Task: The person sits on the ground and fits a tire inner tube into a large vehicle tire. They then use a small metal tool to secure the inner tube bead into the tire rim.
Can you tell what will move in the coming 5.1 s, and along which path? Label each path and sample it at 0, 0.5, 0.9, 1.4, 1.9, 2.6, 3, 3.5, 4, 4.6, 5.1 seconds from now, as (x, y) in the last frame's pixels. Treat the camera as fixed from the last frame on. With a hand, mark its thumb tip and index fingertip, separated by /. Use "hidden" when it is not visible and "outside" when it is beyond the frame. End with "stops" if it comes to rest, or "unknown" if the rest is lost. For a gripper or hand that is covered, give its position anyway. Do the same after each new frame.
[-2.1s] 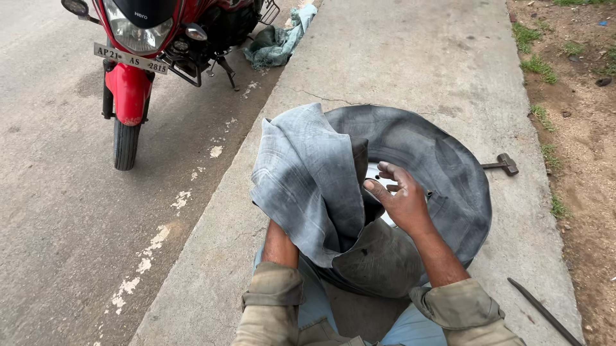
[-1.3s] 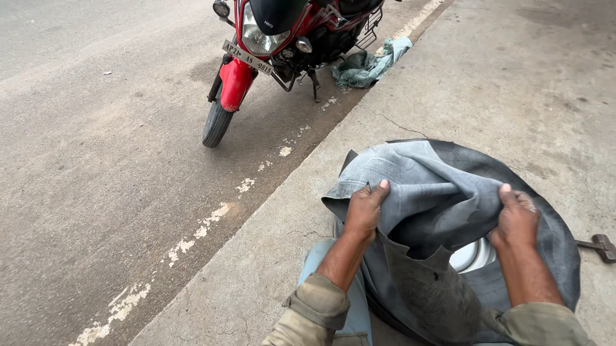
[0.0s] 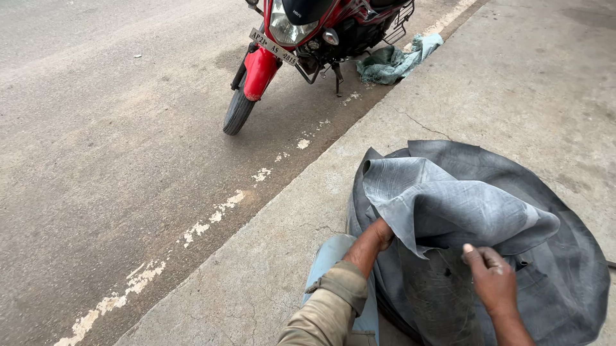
light grey rubber inner tube: (452, 216) (450, 217) (437, 212) (457, 209) (450, 165) (440, 202) (434, 212) (446, 213) (463, 209) (467, 213) (459, 226)
left hand: (414, 215)/(419, 218) (400, 181)/(411, 183) (417, 212)/(418, 217) (480, 221)/(484, 228) (487, 142)/(480, 132) (463, 193)/(458, 177) (450, 182)/(449, 160) (434, 183)/(439, 162) (442, 191)/(445, 168) (457, 200)/(457, 172) (466, 203)/(464, 173)
right hand: (467, 252)/(469, 257) (443, 276)/(453, 267) (467, 239)/(467, 227) (485, 240)/(481, 219) (430, 275)/(449, 254) (502, 224)/(483, 219) (467, 223)/(484, 208) (442, 227)/(467, 230) (559, 181)/(548, 182) (571, 156)/(550, 157) (535, 226)/(576, 217)

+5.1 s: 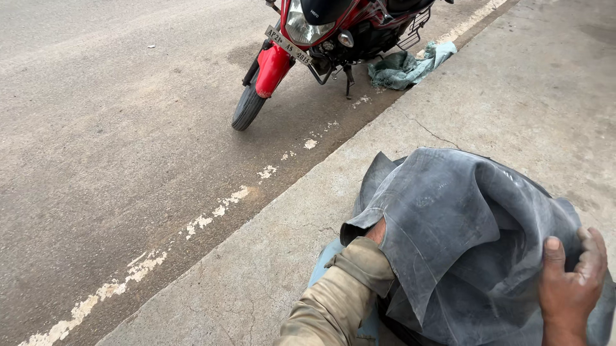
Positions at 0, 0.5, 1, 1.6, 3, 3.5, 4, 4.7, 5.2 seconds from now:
light grey rubber inner tube: (467, 235) (481, 229) (518, 222) (481, 207) (568, 159) (547, 161) (502, 169) (516, 171) (506, 162)
left hand: (475, 212)/(475, 183) (491, 208)/(485, 178) (506, 193)/(501, 163) (506, 201)/(499, 169) (585, 114)/(563, 84) (504, 101)/(484, 80) (530, 81)/(509, 64) (524, 110)/(505, 93) (497, 123)/(478, 107)
right hand: (545, 241)/(588, 234) (602, 263)/(588, 259) (601, 209)/(593, 208) (538, 281)/(539, 283) (445, 245)/(455, 234) (468, 213)/(479, 207) (597, 195)/(615, 195) outside outside

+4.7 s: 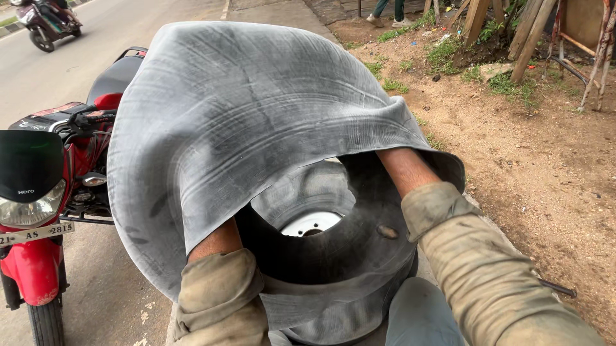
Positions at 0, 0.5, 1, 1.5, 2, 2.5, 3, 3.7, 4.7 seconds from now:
light grey rubber inner tube: (279, 163) (268, 164) (251, 197) (289, 246) (289, 252) (294, 249) (282, 237) (296, 254) (293, 265)
left hand: (230, 128)/(211, 125) (227, 149)/(208, 146) (236, 180)/(217, 175) (286, 308)/(269, 296) (232, 297)/(213, 322) (216, 294)/(215, 299) (138, 294)/(136, 271) (222, 336)/outside (230, 340)/outside
right hand: (345, 106)/(356, 97) (362, 113)/(375, 104) (332, 109)/(346, 95) (322, 313)/(330, 302) (365, 258)/(394, 254) (389, 254)/(395, 247) (426, 214)/(419, 193) (401, 288)/(418, 281) (389, 291)/(395, 293)

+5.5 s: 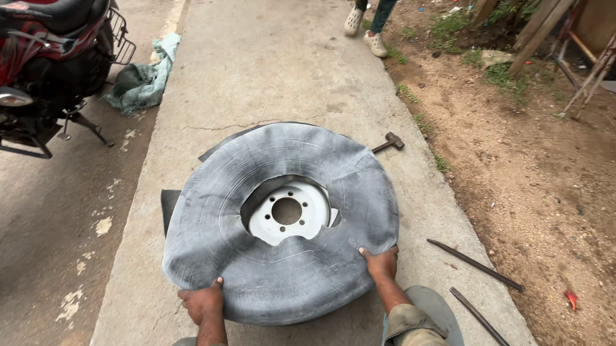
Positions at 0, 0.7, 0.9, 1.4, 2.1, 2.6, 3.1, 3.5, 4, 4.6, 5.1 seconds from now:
light grey rubber inner tube: (283, 221) (275, 212) (273, 219) (276, 207) (273, 202) (278, 208) (284, 220) (294, 215) (320, 218) (322, 208) (306, 216)
left hand: (221, 279)/(178, 296) (237, 260)/(189, 242) (236, 258)/(191, 239) (230, 258)/(198, 246) (344, 235)/(327, 212) (343, 224)/(339, 223) (386, 280)/(384, 262) (391, 301)/(383, 281) (349, 245)/(336, 226) (345, 226)/(344, 227) (330, 244)/(328, 240)
right hand: (362, 251)/(396, 247) (326, 260)/(350, 235) (324, 261)/(347, 235) (327, 262)/(343, 236) (381, 240)/(382, 237) (368, 249)/(375, 253) (394, 254)/(384, 252) (354, 236)/(348, 227) (355, 249)/(359, 249) (343, 235)/(349, 237) (338, 249)/(342, 247)

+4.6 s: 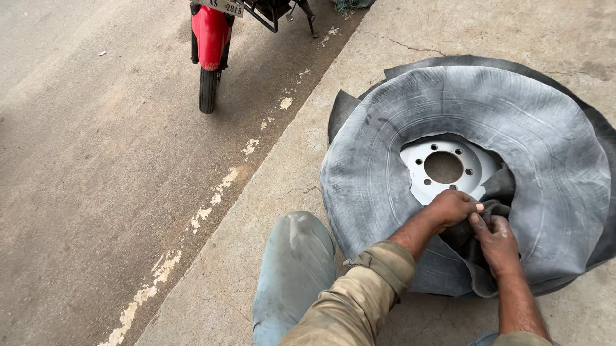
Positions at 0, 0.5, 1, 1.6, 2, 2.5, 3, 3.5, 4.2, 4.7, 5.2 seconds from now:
light grey rubber inner tube: (464, 178) (439, 177) (422, 163) stops
left hand: (480, 210)/(478, 210) (451, 218)/(451, 213) (441, 207)/(440, 205) (443, 208)/(440, 204) (442, 207)/(439, 203) (441, 205)/(439, 202) (450, 214)/(455, 201) (449, 212)/(452, 208) (445, 205)/(446, 205) (447, 203)/(448, 204) (448, 206)/(454, 205)
right hand: (472, 217)/(478, 223) (456, 227)/(462, 229) (447, 218)/(449, 219) (453, 221)/(455, 224) (453, 222)/(455, 223) (452, 223)/(456, 224) (456, 220)/(457, 227) (454, 212)/(450, 223) (453, 216)/(458, 228) (454, 215)/(458, 225) (449, 209)/(461, 225)

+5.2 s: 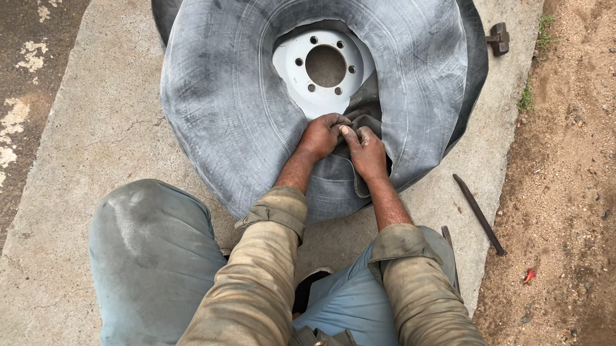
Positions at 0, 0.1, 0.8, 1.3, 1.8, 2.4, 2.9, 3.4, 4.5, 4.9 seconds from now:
left hand: (342, 125)/(347, 123) (343, 126)/(346, 123) (342, 122)/(345, 120) (343, 122)/(346, 120) (347, 135)/(348, 122) (348, 129)/(348, 126) (349, 122)/(346, 123) (350, 122)/(347, 122) (349, 137)/(352, 128) (360, 139)/(357, 131)
right hand: (344, 130)/(355, 143) (347, 130)/(355, 141) (349, 139)/(355, 151) (351, 142)/(356, 150) (359, 131)/(354, 140) (357, 124)/(349, 136) (350, 134)/(350, 148) (351, 141)/(355, 155) (360, 144)/(353, 146) (367, 140)/(359, 149)

